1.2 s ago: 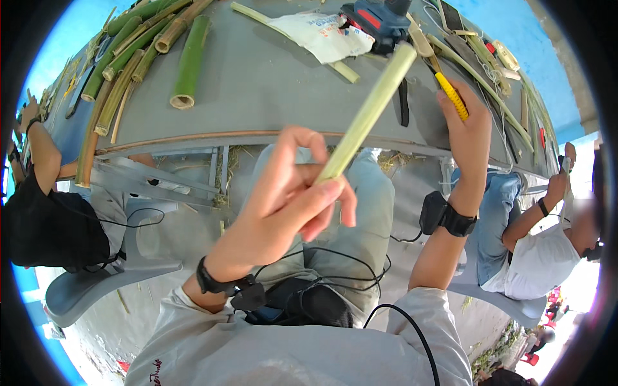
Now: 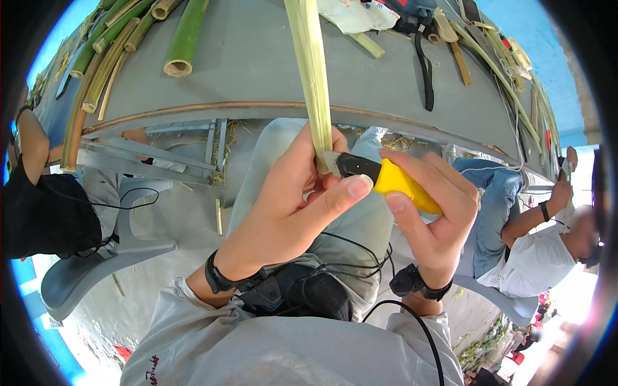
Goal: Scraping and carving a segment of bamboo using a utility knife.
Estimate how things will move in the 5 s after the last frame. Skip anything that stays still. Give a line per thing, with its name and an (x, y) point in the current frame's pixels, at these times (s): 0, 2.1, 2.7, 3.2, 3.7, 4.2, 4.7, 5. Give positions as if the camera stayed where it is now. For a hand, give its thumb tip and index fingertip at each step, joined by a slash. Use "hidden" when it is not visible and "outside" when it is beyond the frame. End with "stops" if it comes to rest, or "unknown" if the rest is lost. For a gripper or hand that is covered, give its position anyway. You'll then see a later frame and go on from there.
pale peeled bamboo segment: (312, 72) (324, 73) (319, 68) (311, 80) (312, 79) (333, 70) (315, 83) (312, 85)
yellow and black utility knife: (391, 180) (450, 98) (411, 86) (409, 94) (393, 101) (394, 100) (400, 109) (402, 110)
left hand: (359, 185)/(342, 158) (292, 81)/(281, 66) (276, 99)/(285, 78) (272, 112)/(273, 80) (273, 112)/(274, 81) (274, 111)/(273, 86) (278, 108)/(269, 87) (281, 107)/(276, 86)
right hand: (385, 197)/(392, 157) (416, 84)/(420, 69) (358, 59)/(363, 56) (344, 72)/(354, 67) (333, 81)/(353, 75) (334, 81)/(350, 73) (342, 89)/(343, 75) (346, 93)/(346, 75)

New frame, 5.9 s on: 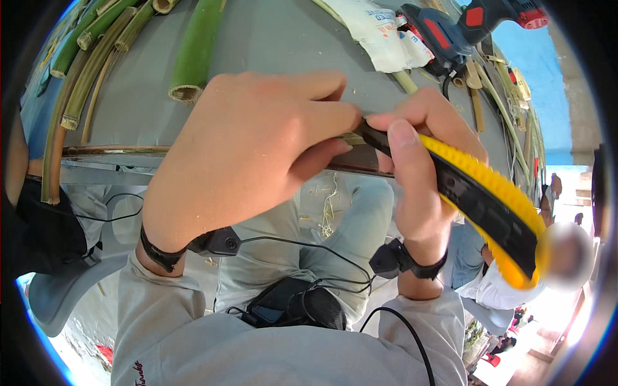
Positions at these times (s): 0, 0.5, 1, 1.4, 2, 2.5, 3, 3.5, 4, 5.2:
yellow and black utility knife: (464, 188) (478, 158) (469, 180) (461, 189) (460, 181) (467, 175) (463, 183) (467, 174) (469, 142) (492, 160)
right hand: (395, 124)/(384, 132) (399, 90)/(387, 121) (384, 110)/(383, 131) (387, 116)/(384, 129) (381, 111)/(384, 128) (387, 110)/(384, 125) (381, 116)/(384, 131) (386, 118)/(383, 130) (383, 97)/(379, 116) (467, 111)/(445, 113)

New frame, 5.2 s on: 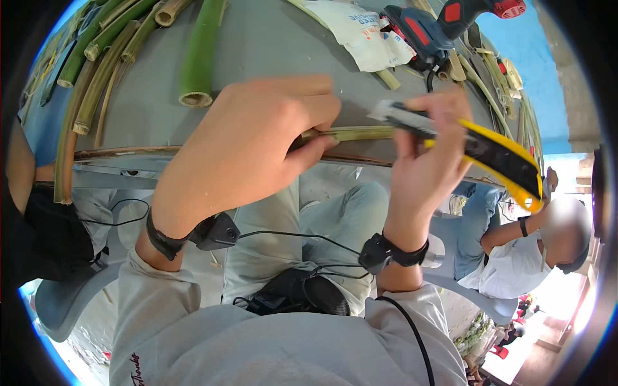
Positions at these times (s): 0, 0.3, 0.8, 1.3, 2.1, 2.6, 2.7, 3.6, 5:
pale peeled bamboo segment: (352, 133) (343, 135) (338, 134) (339, 135) (339, 136) (341, 136) (340, 137) (333, 98) hidden
yellow and black utility knife: (468, 143) (451, 164) (446, 165) (445, 164) (444, 162) (450, 156) (446, 171) (409, 56) (361, 48)
left hand: (316, 140)/(306, 124) (312, 147)/(307, 128) (312, 148)/(306, 131) (312, 148)/(306, 130) (314, 149)/(309, 130) (316, 148)/(321, 126) (316, 148)/(322, 126) (327, 110)/(292, 97) (328, 82)/(281, 78)
right hand: (442, 101)/(422, 104) (398, 111)/(379, 122) (390, 118)/(377, 125) (386, 117)/(376, 124) (382, 116)/(373, 123) (355, 107)/(365, 124) (351, 113)/(364, 124) (347, 62)/(351, 63) (340, 38)/(364, 48)

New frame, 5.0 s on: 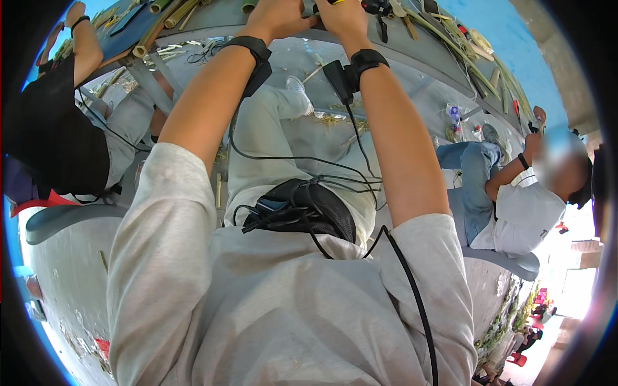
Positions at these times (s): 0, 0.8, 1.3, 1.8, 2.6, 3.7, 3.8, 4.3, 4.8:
yellow and black utility knife: (331, 2) outside outside outside outside (364, 3) (366, 5) (355, 19) (348, 25)
left hand: (314, 16)/(289, 20) (315, 21)/(291, 20) (315, 21)/(291, 21) (314, 21)/(291, 21) (314, 21)/(291, 21) (310, 23)/(293, 25) (309, 27)/(293, 28) (301, 35)/(289, 24) (299, 35)/(286, 24)
right hand: outside/(335, 5) outside/(325, 9) outside/(326, 8) outside/(328, 7) (314, 0)/(327, 8) (316, 1)/(326, 14) (315, 2)/(324, 14) (356, 24)/(366, 16) (334, 41)/(334, 23)

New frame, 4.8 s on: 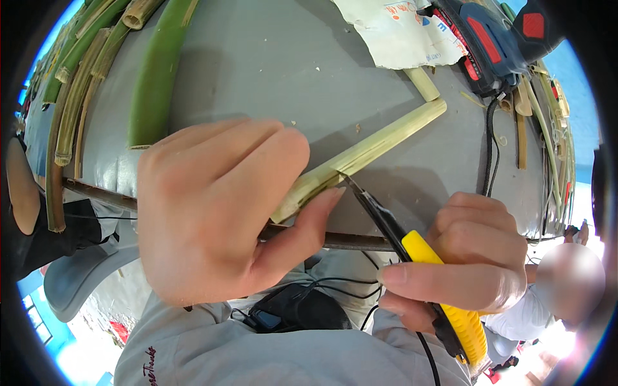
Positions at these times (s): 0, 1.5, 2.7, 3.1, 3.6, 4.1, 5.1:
pale peeled bamboo segment: (359, 155) (358, 163) (403, 251) (352, 240) (398, 231) (388, 222) (363, 205)
yellow and black utility knife: (425, 265) (441, 267) (384, 307) (383, 304) (378, 310) (377, 312) (389, 288)
left hand: (297, 203)/(257, 195) (303, 214)/(244, 204) (325, 320)/(327, 297) (349, 338)/(329, 299) (355, 337)/(336, 286) (351, 336)/(310, 296) (368, 304)/(317, 281)
right hand: (364, 322)/(388, 275) (400, 322)/(469, 263) (391, 313)/(406, 306) (383, 334)/(413, 300) (365, 336)/(387, 301) (361, 336)/(380, 301) (381, 309)/(397, 277)

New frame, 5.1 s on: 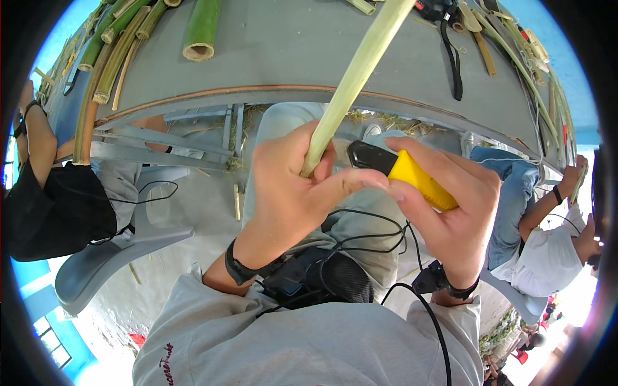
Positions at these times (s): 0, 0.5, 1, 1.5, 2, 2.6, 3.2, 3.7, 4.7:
pale peeled bamboo segment: (353, 79) (366, 77) (287, 53) (368, 126) (359, 181) (355, 187) (397, 146) (405, 144) (405, 135)
yellow and black utility knife: (401, 169) (403, 179) (468, 145) (467, 66) stops
left hand: (384, 181)/(331, 164) (342, 175)/(341, 178) (259, 103)/(285, 172) (324, 176)/(328, 221) (357, 194)/(352, 228) (351, 169)/(372, 200) (357, 193)/(349, 201) (359, 191)/(350, 206) (369, 180)/(359, 195)
right hand: (399, 190)/(403, 148) (395, 201)/(403, 168) (456, 163)/(456, 126) (420, 133)/(442, 68) (386, 164)/(414, 122) (373, 192)/(402, 169) (450, 118)/(481, 87) (450, 114)/(476, 86) (410, 160)/(437, 116)

